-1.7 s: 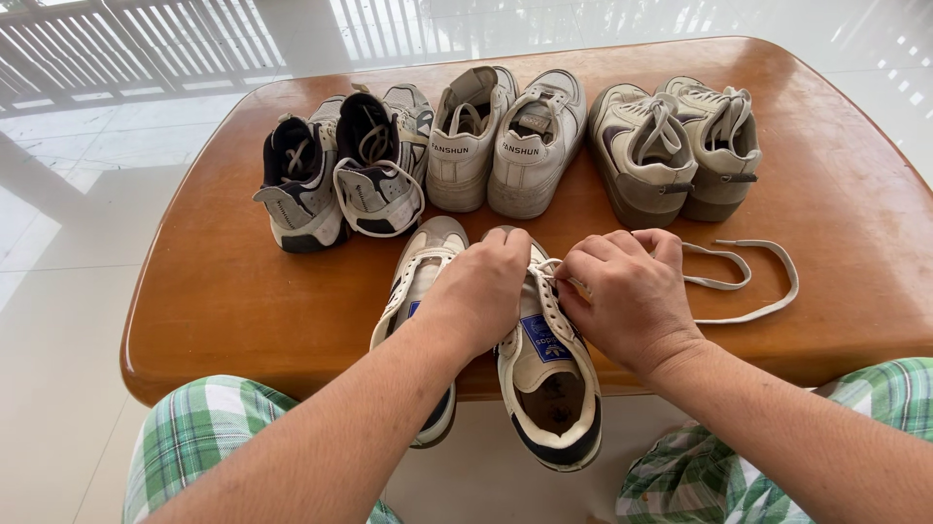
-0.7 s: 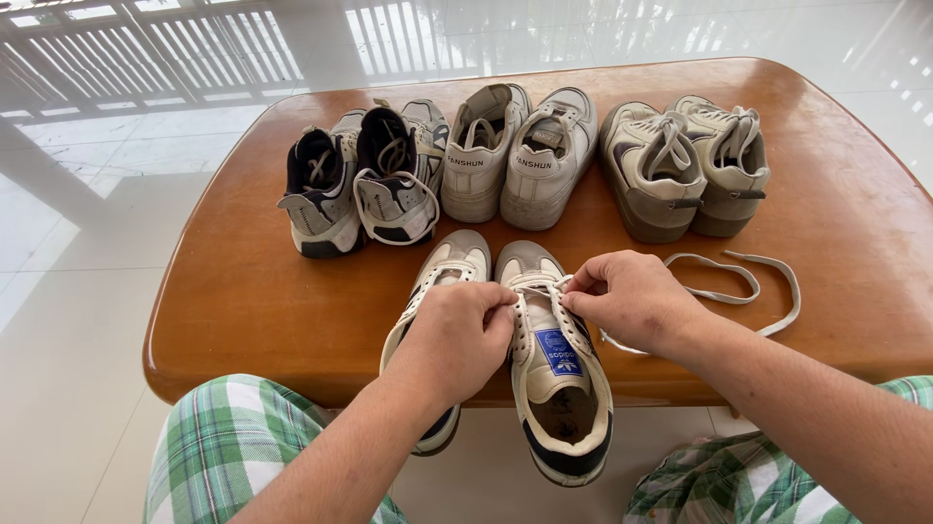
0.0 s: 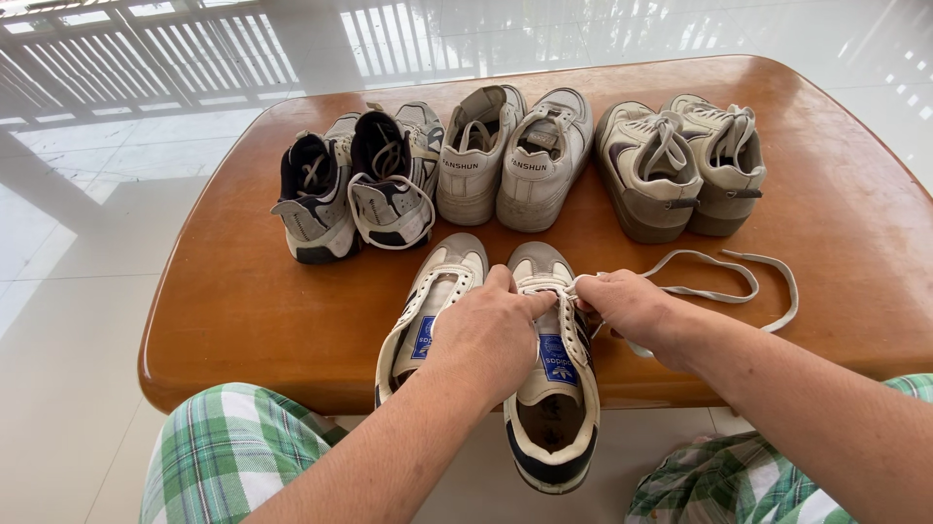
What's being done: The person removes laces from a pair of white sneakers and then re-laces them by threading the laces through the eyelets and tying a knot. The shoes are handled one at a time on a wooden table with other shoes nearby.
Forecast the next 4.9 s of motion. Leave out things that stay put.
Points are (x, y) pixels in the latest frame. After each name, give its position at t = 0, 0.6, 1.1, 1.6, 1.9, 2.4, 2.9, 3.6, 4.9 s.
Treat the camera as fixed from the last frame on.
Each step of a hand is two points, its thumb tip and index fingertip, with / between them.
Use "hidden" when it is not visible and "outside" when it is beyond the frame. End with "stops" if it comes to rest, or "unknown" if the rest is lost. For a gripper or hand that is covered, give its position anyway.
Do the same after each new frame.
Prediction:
white sneaker with black stripes and blue tongue label: (551, 367) (547, 368) (554, 370) (552, 402) (552, 402) (552, 402) (552, 402) (547, 368) (547, 371)
white flat shoelace: (722, 297) (720, 296) (605, 331) (595, 203) (688, 254) (668, 310) (685, 349) (687, 344) (706, 348)
left hand: (522, 325)/(550, 301) (517, 339)/(552, 303) (521, 317)/(527, 297) (600, 223)/(581, 186) (675, 237)/(676, 245) (662, 262)/(662, 280) (625, 397)/(621, 381) (494, 314)/(501, 306) (504, 311)/(514, 308)
right hand: (580, 291)/(582, 319) (573, 299)/(581, 303) (606, 182)/(583, 202) outside (693, 24)/(631, 68) (659, 149)/(616, 174) (648, 147)/(633, 180) (519, 305)/(526, 310) (527, 310)/(524, 317)

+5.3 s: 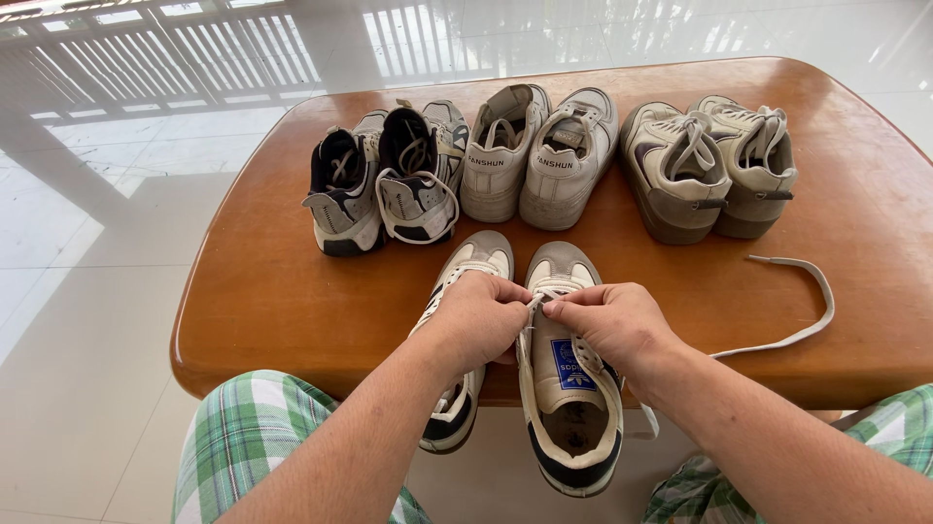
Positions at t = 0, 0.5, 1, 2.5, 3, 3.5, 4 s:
white flat shoelace: (732, 351) (736, 350) (708, 358) (706, 356) (532, 290) (568, 291) (592, 296)
left hand: (525, 310)/(536, 308) (526, 313)/(538, 303) (562, 301)/(551, 305) (539, 290)/(526, 296) (355, 272)/(353, 275) (525, 291)/(534, 287) (564, 286)/(564, 262)
right hand: (546, 307)/(545, 317) (554, 307)/(552, 314) (559, 301)/(563, 307) (544, 318)/(645, 252) (553, 317)/(608, 266) (570, 343)/(600, 295) (587, 319)/(600, 315)

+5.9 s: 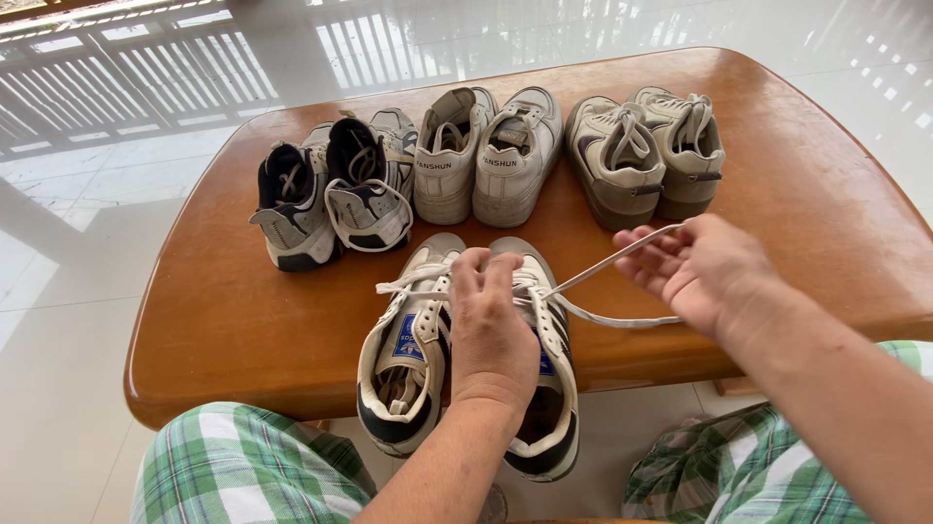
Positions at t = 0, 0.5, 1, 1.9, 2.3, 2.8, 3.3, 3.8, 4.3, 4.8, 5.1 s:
white flat shoelace: (576, 303) (652, 304) (569, 293) (528, 288) (519, 287) (554, 296) (558, 296) (560, 299) (555, 300) (554, 299) (567, 307)
left hand: (507, 313)/(513, 263) (497, 305)/(480, 267) (500, 324)/(444, 271) (520, 301)/(499, 295) (516, 305)/(503, 294) (515, 323)/(520, 291) (516, 328)/(535, 279) (517, 349)/(532, 296) (524, 318)/(526, 310) (529, 303)/(524, 296) (515, 310)/(503, 289)
right hand: (690, 236)/(667, 237) (847, 224)/(848, 218) (589, 292)/(597, 297) (544, 294)/(552, 288) (527, 282)/(529, 294) (563, 288)/(565, 291) (562, 300)/(570, 305) (565, 305)/(578, 324) (558, 310)/(566, 308) (565, 312)/(585, 327) (577, 299)/(579, 312)

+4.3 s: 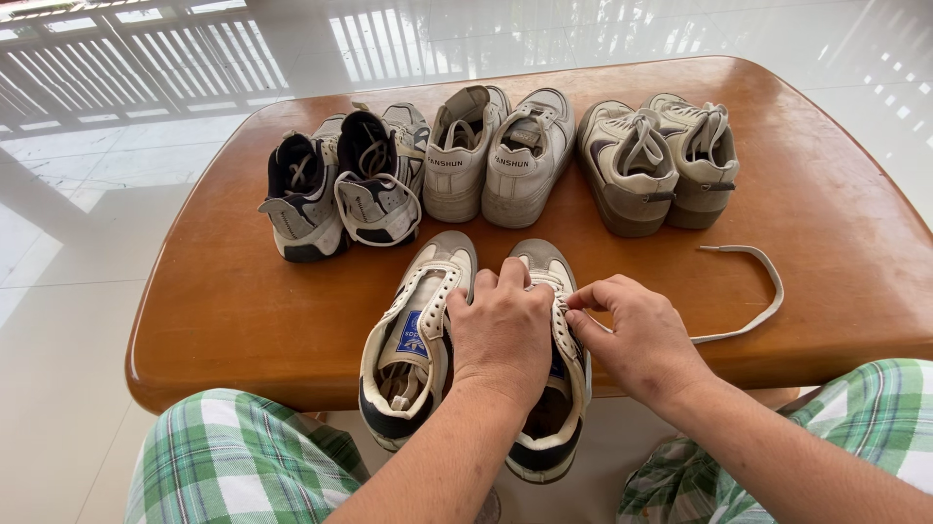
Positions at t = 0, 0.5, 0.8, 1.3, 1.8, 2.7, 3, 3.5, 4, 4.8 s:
white flat shoelace: (566, 304) (564, 303) (577, 312) (590, 289) (613, 262) (554, 290) (532, 294) (517, 294) (516, 297) (508, 285)
left hand: (534, 320)/(535, 313) (539, 306)/(534, 299) (525, 312)/(514, 291) (540, 295)/(514, 285) (563, 285)/(577, 309) (543, 301)/(511, 293) (510, 303)/(507, 299) (507, 313)/(514, 313) (507, 311)/(516, 312) (383, 222)/(391, 223)
right hand: (568, 314)/(576, 313) (574, 317)/(594, 334) (588, 304)/(588, 318) (612, 254)/(644, 294) (658, 187)/(648, 192) (569, 286)/(569, 287) (537, 305)/(544, 305) (533, 306)/(536, 319) (525, 314)/(532, 325) (531, 305)/(572, 269)

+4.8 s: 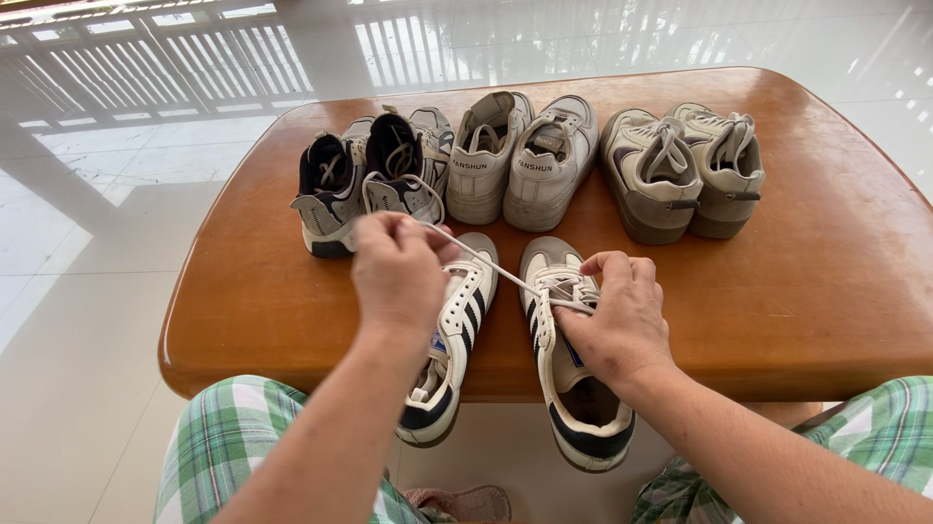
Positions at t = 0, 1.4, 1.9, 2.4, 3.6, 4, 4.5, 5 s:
white sneaker with black stripes and blue tongue label: (569, 352) (569, 353) (579, 362) (583, 366) (587, 362) (577, 347) stops
white flat shoelace: (528, 287) (517, 287) (463, 301) (449, 299) (479, 286) (590, 289) (667, 287) (596, 294)
left hand: (407, 223)/(415, 224) (457, 263)/(458, 258) (562, 294)/(564, 302) (566, 304)/(562, 306) (570, 316)/(566, 316) (555, 326)/(559, 294) (543, 326)/(543, 302) (544, 328)/(537, 311)
right hand: (549, 307)/(590, 273) (591, 295)/(595, 308) (589, 300)/(602, 309) (592, 320)/(596, 314) (593, 305)/(584, 310) (677, 263)/(659, 276) (908, 254)/(900, 247) (613, 296)/(622, 298)

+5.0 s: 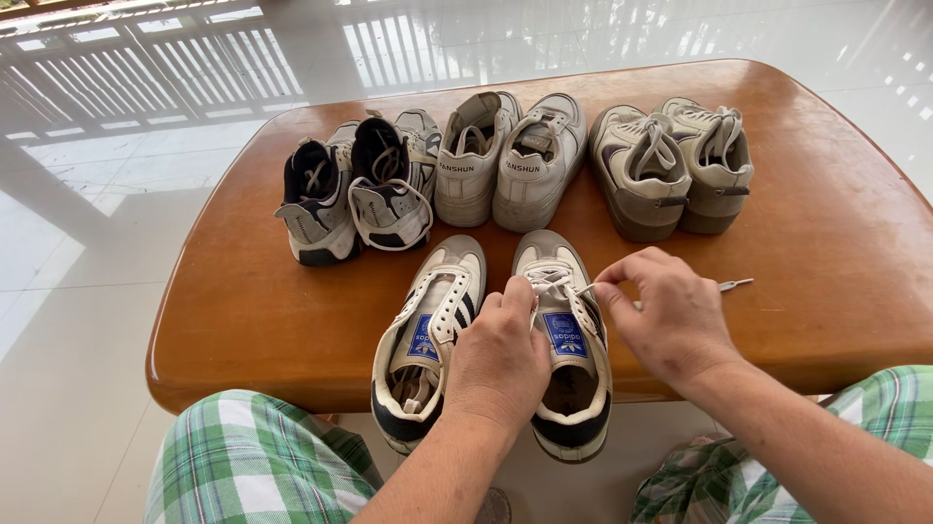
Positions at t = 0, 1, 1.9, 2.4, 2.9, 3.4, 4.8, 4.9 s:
white flat shoelace: (586, 290) (587, 299) (636, 285) (609, 299) (547, 289) (541, 288) (537, 287) (526, 288)
left hand: (533, 326)/(526, 310) (546, 327)/(537, 306) (579, 306)/(603, 311) (546, 267)/(551, 275) (544, 311)/(523, 307) (531, 299)/(534, 302) (477, 272)/(470, 282) (436, 271)/(432, 277)
right hand: (603, 291)/(612, 293) (590, 295)/(601, 295) (721, 158)/(696, 164) (587, 278)/(613, 211) (557, 300)/(560, 294) (543, 299)/(547, 293) (563, 305)/(608, 279) (564, 307)/(605, 284)

